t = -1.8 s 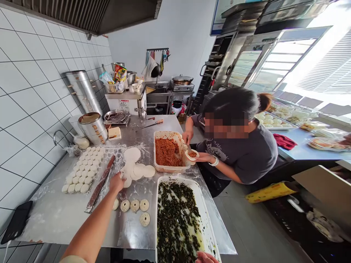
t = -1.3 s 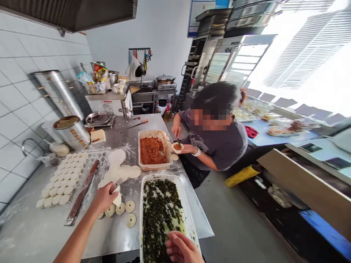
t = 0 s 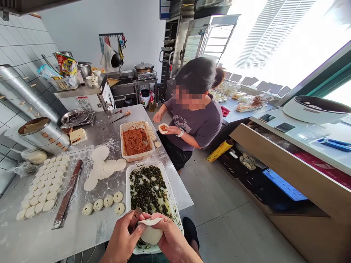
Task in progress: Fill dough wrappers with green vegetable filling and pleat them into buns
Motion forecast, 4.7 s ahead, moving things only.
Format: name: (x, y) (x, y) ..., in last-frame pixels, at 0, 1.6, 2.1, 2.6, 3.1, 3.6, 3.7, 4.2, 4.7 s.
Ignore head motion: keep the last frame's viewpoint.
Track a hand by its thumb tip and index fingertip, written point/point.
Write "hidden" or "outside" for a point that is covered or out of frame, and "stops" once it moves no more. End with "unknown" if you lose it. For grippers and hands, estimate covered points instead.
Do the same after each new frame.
metal filling spatula: (136, 216) hidden hidden (149, 205) (157, 204) (159, 206) hidden hidden hidden
round dough wrapper for a bun: (151, 230) (189, 228) (185, 226) (168, 207) (167, 201) (169, 203) (175, 207) (186, 224) (186, 223)
left hand: (145, 222)/(144, 223) (143, 225)/(140, 219) (143, 234)/(141, 229) (147, 204)/(152, 203) (143, 216)/(154, 204) (142, 215)/(155, 204) (136, 212)/(145, 202) (141, 230)/(137, 228) (138, 242)/(137, 243)
right hand: (152, 221)/(153, 219) (189, 216)/(179, 209) (188, 213)/(178, 210) (171, 196)/(164, 194) (172, 190)/(165, 187) (175, 191)/(169, 187) (177, 196)/(173, 189) (188, 212)/(182, 207) (187, 211)/(181, 208)

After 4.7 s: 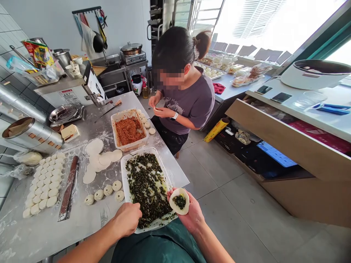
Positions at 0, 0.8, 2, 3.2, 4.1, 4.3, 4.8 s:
metal filling spatula: hidden (149, 188) (156, 190) (147, 218) (156, 192) (147, 193) (148, 217)
round dough wrapper for a bun: (179, 201) (156, 184) (160, 187) (178, 199) (162, 190) (173, 192) (179, 202)
left hand: (137, 223)/(137, 223) (140, 200)/(151, 188) (140, 202)/(152, 192) (142, 218)/(149, 219) (144, 204)/(155, 193) (138, 203)/(146, 195) (145, 219)/(151, 219)
right hand: (181, 190)/(175, 189) (161, 173)/(154, 173) (165, 174)/(158, 174) (179, 189)/(176, 187) (170, 177)/(162, 177) (174, 182)/(169, 180) (179, 193)/(175, 190)

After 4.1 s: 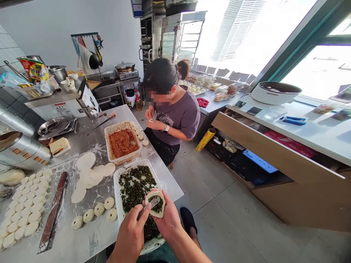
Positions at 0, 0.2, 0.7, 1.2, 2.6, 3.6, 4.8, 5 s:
metal filling spatula: (149, 205) (140, 208) (142, 235) (148, 208) (143, 229) (147, 210) (142, 221) (144, 217)
round dough wrapper for a bun: (155, 203) (166, 204) (172, 215) (163, 207) (173, 207) (156, 206) (149, 216) (149, 217)
left hand: (137, 220)/(148, 206) (131, 220)/(139, 210) (138, 238)/(144, 238) (139, 217)/(147, 209) (136, 227)/(139, 229) (137, 221)/(150, 207) (134, 220)/(133, 226) (134, 219)/(133, 227)
right hand: (162, 189)/(154, 190) (166, 194)/(162, 192) (172, 205)/(167, 202) (164, 196)/(163, 197) (174, 193)/(167, 194) (161, 193)/(156, 194) (155, 200)/(148, 201) (154, 202)/(147, 201)

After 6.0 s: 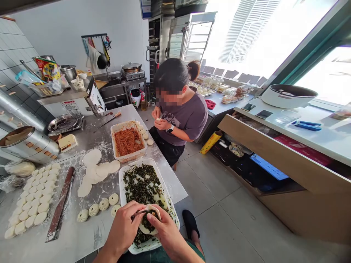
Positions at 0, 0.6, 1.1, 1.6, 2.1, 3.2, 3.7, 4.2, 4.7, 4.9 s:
metal filling spatula: (140, 213) (147, 220) (147, 219) (146, 218) (147, 221) (150, 219) (153, 225) (152, 220) (155, 226) (156, 229)
round dough wrapper for a bun: (149, 220) (149, 217) (150, 220) (149, 215) (149, 215) (150, 210) (150, 213) (152, 211) (153, 214) (153, 215)
right hand: (149, 213)/(146, 210) (147, 212)/(144, 211) (146, 216)/(146, 218) (147, 207)/(143, 204) (145, 210)/(143, 211) (146, 204)/(142, 203) (146, 210)/(143, 212) (151, 207)/(144, 203) (149, 211)/(146, 214) (149, 212)/(146, 214)

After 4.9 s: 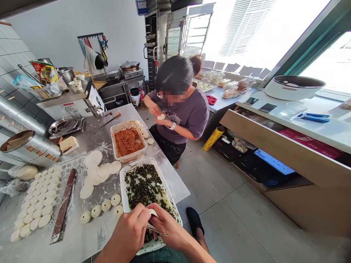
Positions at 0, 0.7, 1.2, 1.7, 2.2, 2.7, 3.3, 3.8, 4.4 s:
metal filling spatula: (156, 231) (154, 223) (152, 224) (154, 226) (154, 226) (152, 228) (147, 236) (150, 238) (150, 242)
left hand: (145, 218)/(152, 213) (144, 213)/(151, 203) (143, 211)/(149, 206) (143, 215)/(151, 206) (143, 214)/(151, 204) (140, 215)/(148, 205) (134, 219)/(146, 208) (134, 223)/(147, 211) (135, 224)/(146, 213)
right hand: (149, 214)/(146, 216) (147, 209)/(143, 210) (151, 198)/(145, 206) (151, 193)/(143, 209) (153, 192)/(145, 208) (149, 194)/(142, 206) (146, 195)/(141, 209) stops

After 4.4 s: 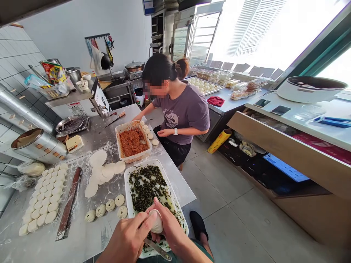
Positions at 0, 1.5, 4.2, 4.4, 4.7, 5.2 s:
metal filling spatula: (158, 249) (150, 252) (101, 190) (105, 189) (115, 207) (125, 213)
round dough wrapper for a bun: (156, 221) (148, 222) (109, 219) stops
round dough wrapper for a bun: hidden (101, 174) (106, 192) (107, 185) (136, 212) (143, 224)
left hand: (143, 229)/(154, 218) (137, 232)/(146, 225) (106, 191)/(103, 192) (104, 196)/(105, 192) (125, 210)/(127, 210) (136, 212)/(136, 219)

